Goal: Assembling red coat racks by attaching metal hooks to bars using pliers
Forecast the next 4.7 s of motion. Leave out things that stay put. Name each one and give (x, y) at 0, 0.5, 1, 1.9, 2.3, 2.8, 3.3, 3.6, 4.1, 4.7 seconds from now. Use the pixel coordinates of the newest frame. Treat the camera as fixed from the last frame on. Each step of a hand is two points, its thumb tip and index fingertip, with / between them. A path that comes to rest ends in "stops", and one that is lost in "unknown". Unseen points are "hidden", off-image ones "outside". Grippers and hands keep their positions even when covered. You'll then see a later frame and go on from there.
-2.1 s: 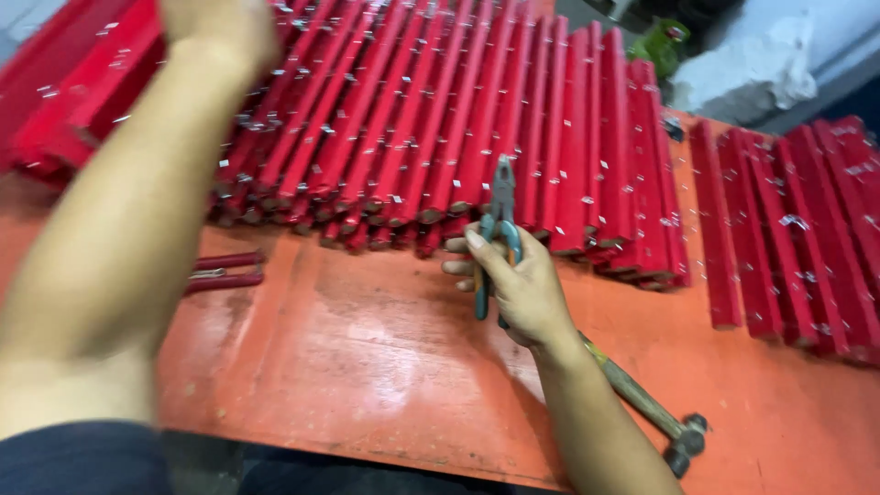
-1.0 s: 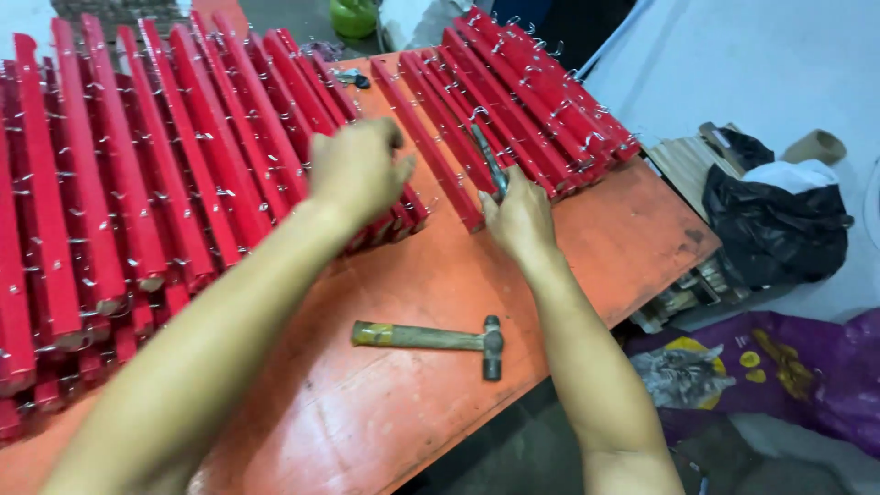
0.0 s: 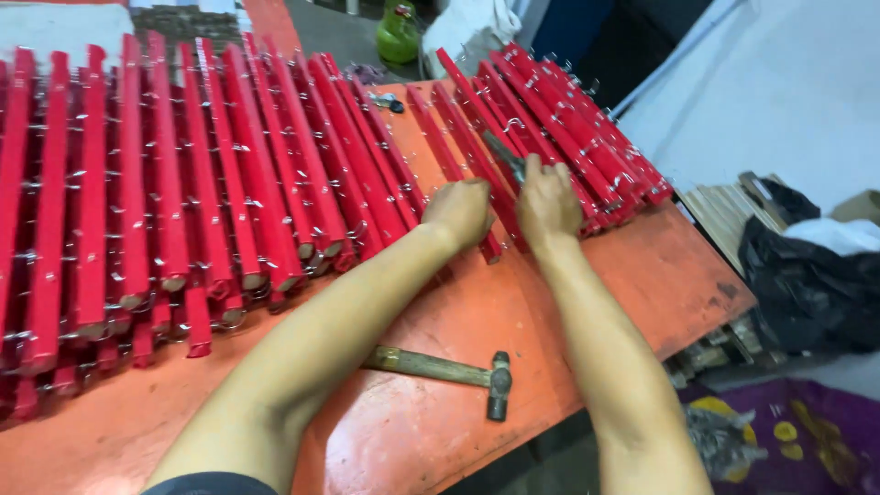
teal-handled pliers: (510, 161) (490, 181) (427, 165) (161, 248) (110, 301) (73, 314) (93, 328) (137, 308) (100, 306) (111, 339)
red bar with metal hooks: (488, 117) (370, 182) (211, 228) (123, 423) (57, 458) (27, 462) outside outside outside outside
left hand: (484, 214)/(482, 199) (380, 175)/(372, 155) (208, 243)/(184, 245) outside outside/(16, 214) outside/(3, 225) outside outside outside outside
right hand: (534, 188)/(535, 167) (505, 193)/(498, 168) (381, 165)/(397, 161) (107, 309)/(147, 288) (60, 372)/(104, 346) (17, 404)/(65, 366) (85, 381)/(102, 370) (139, 316)/(145, 327) (101, 309)/(124, 325) (94, 315)/(144, 376)

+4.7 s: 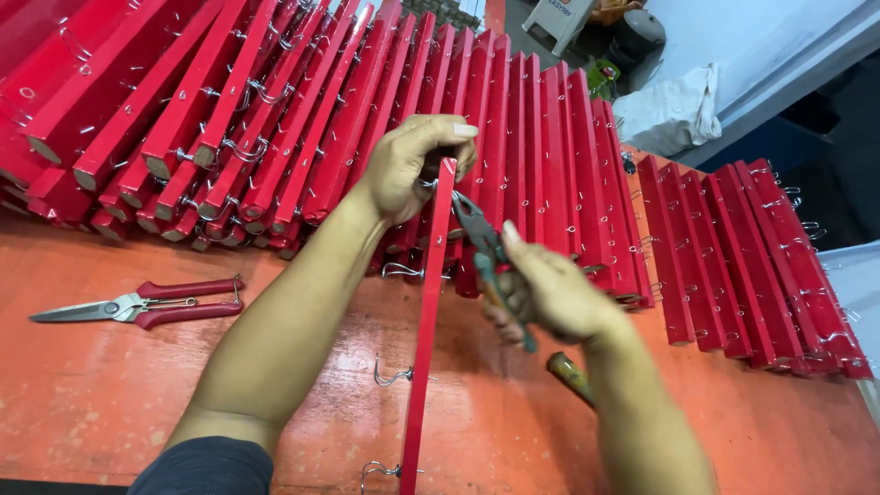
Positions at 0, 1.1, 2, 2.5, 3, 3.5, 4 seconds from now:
teal-handled pliers: (488, 250) (487, 269) (473, 265) (517, 319) (498, 309) (460, 321) (449, 340)
red bar with metal hooks: (426, 330) (453, 330) (439, 335) (434, 343) (430, 347) (411, 329) (419, 338)
left hand: (467, 129)/(461, 165) (469, 144)/(486, 164) (437, 163)/(476, 196) (451, 195)/(463, 222) (453, 211)/(456, 215) (425, 199)/(430, 204) (426, 191)/(443, 205)
right hand: (501, 231)/(481, 285) (459, 288)/(456, 279) (438, 295)/(444, 282) (521, 327)/(504, 345) (515, 329)/(498, 343) (466, 321)/(459, 369) (448, 357)/(430, 373)

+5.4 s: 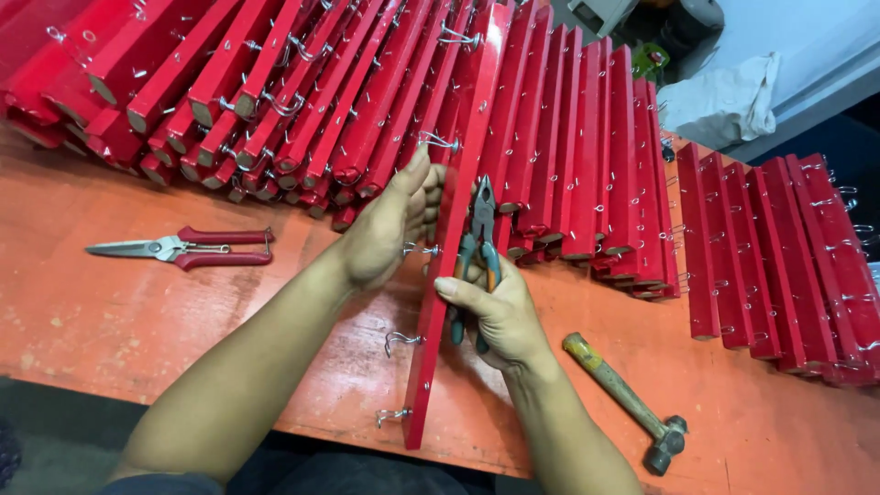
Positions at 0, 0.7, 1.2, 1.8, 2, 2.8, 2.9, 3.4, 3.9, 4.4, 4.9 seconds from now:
teal-handled pliers: (478, 239) (475, 229) (491, 275) (483, 272) (464, 287) (476, 269) (484, 261) (546, 228) (597, 232) (549, 228) (487, 247)
red bar with metal hooks: (458, 206) (445, 188) (441, 189) (433, 187) (429, 187) (435, 190) (437, 191) (513, 243) (564, 259) (510, 239) (450, 268)
left hand: (424, 156)/(477, 181) (484, 185)/(470, 179) (474, 184)/(464, 184) (457, 172)/(455, 187) (453, 170)/(451, 189) (441, 128)/(448, 167) (437, 123)/(448, 172) (427, 216)/(428, 162) (500, 264)/(540, 197) (516, 276)/(504, 208) (415, 169)/(449, 172)
right hand: (433, 282)/(449, 272) (449, 256)/(454, 256) (502, 289)/(483, 294) (486, 265)/(481, 303) (472, 270)/(462, 331) (443, 308)/(454, 281) (454, 305)/(460, 264) (552, 268)/(509, 234) (614, 248)/(542, 241) (522, 238)/(523, 244) (436, 286)/(451, 282)

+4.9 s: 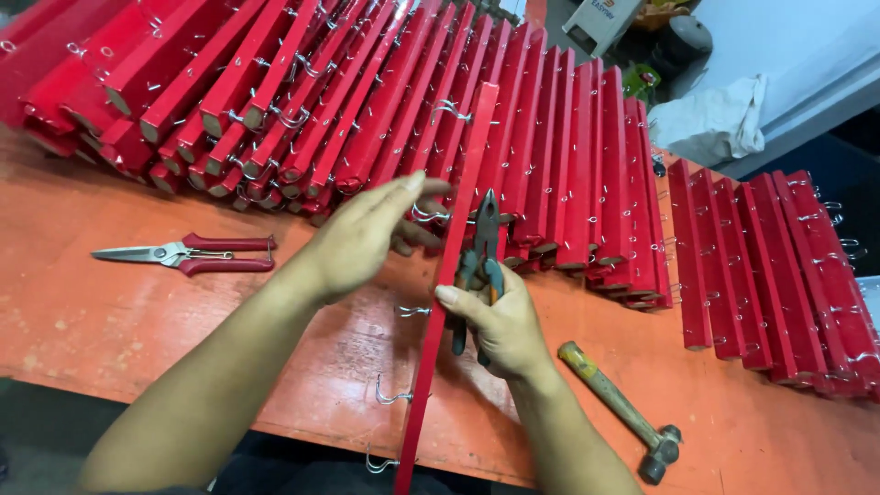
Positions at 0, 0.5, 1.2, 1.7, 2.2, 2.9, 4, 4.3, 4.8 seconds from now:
teal-handled pliers: (484, 254) (464, 274) (479, 278) (498, 282) (497, 283) (495, 284) (463, 302) (467, 305) (473, 306)
red bar with metal hooks: (448, 275) (433, 292) (408, 293) (414, 301) (416, 307) (413, 311) (437, 307) (443, 310) (453, 309)
left hand: (416, 178)/(448, 182) (424, 204)/(446, 235) (423, 241)/(434, 231) (443, 288)/(440, 250) (442, 296)/(440, 256) (439, 292)/(438, 254) (474, 281)/(466, 242) (437, 164)/(449, 153) (472, 166)/(464, 164)
right hand: (434, 293)/(449, 288) (418, 305)/(433, 299) (460, 318)/(459, 300) (514, 302)/(513, 320) (514, 302)/(510, 310) (505, 293)/(514, 317) (429, 336)/(435, 318) (439, 345)/(436, 321) (444, 348)/(441, 317)

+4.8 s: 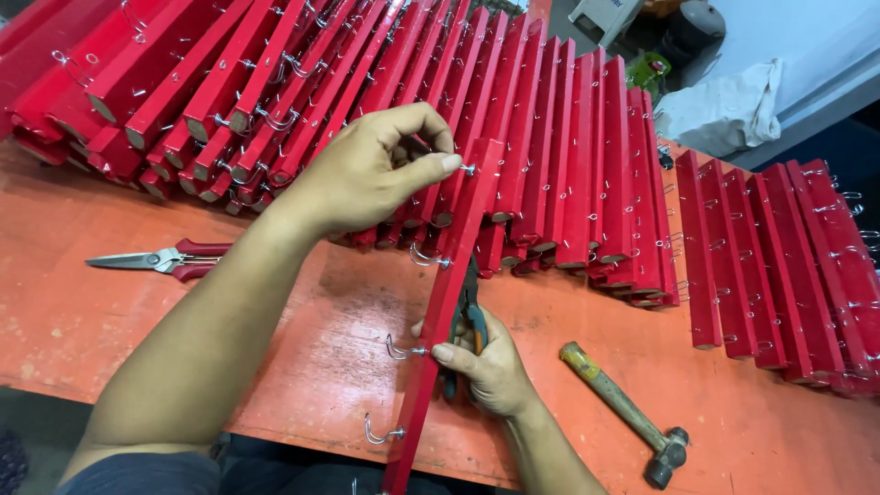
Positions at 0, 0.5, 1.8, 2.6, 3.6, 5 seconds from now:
teal-handled pliers: (466, 305) (462, 305) (436, 300) (507, 222) (436, 247) outside
red bar with metal hooks: (443, 309) (436, 313) (406, 314) (410, 318) (398, 315) (382, 48)
left hand: (457, 163)/(449, 162) (452, 171)/(434, 179) (450, 196)/(454, 155) (453, 217)/(455, 172) (431, 195)/(434, 157) (314, 130)/(322, 117)
right hand: (436, 349)/(434, 317) (429, 347)/(432, 317) (400, 361)/(409, 326) (521, 242)/(511, 257) (436, 252)/(419, 281) (386, 21)/(405, 34)

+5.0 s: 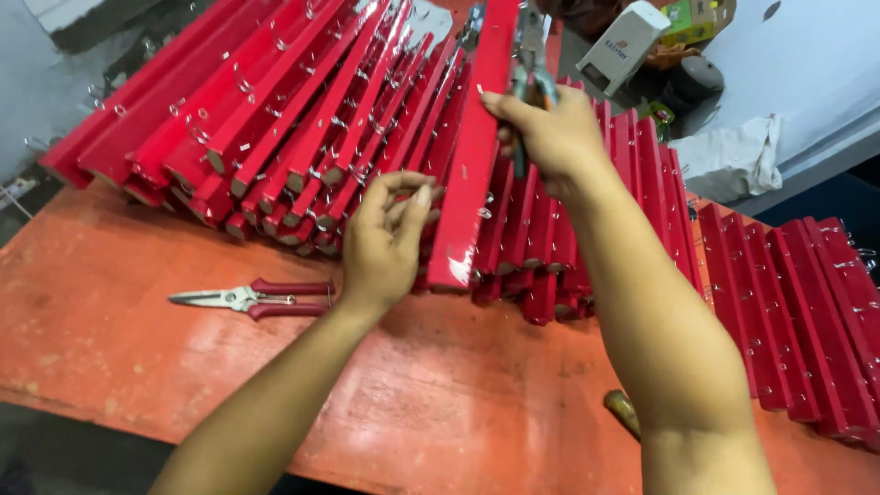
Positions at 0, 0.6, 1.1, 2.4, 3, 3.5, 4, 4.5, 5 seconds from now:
teal-handled pliers: (529, 76) (436, 32) (422, 47) (785, 297) (761, 301) (810, 298) (845, 314) (789, 311) (753, 254)
red bar with metal hooks: (480, 124) (390, 104) (374, 107) hidden hidden hidden hidden hidden hidden
red bar with metal hooks: (753, 309) (753, 309) (753, 309) (753, 309) (753, 309) (810, 283) (806, 247) (668, 258) (610, 274)
left hand: (423, 194)/(425, 181) (351, 169)/(352, 149) (359, 176)/(373, 160) (769, 333)/(792, 304) (718, 339)/(725, 323) (718, 341)/(732, 332) (769, 274)/(819, 249) (655, 258)/(647, 249) (596, 300)/(590, 289)
right hand: (487, 102)/(502, 113) (404, 61)/(410, 74) (393, 68)/(410, 89) (764, 314)/(780, 313) (769, 323)/(764, 317) (807, 333)/(820, 313) (849, 336)/(866, 318) (795, 300)/(798, 292) (701, 234)/(695, 243)

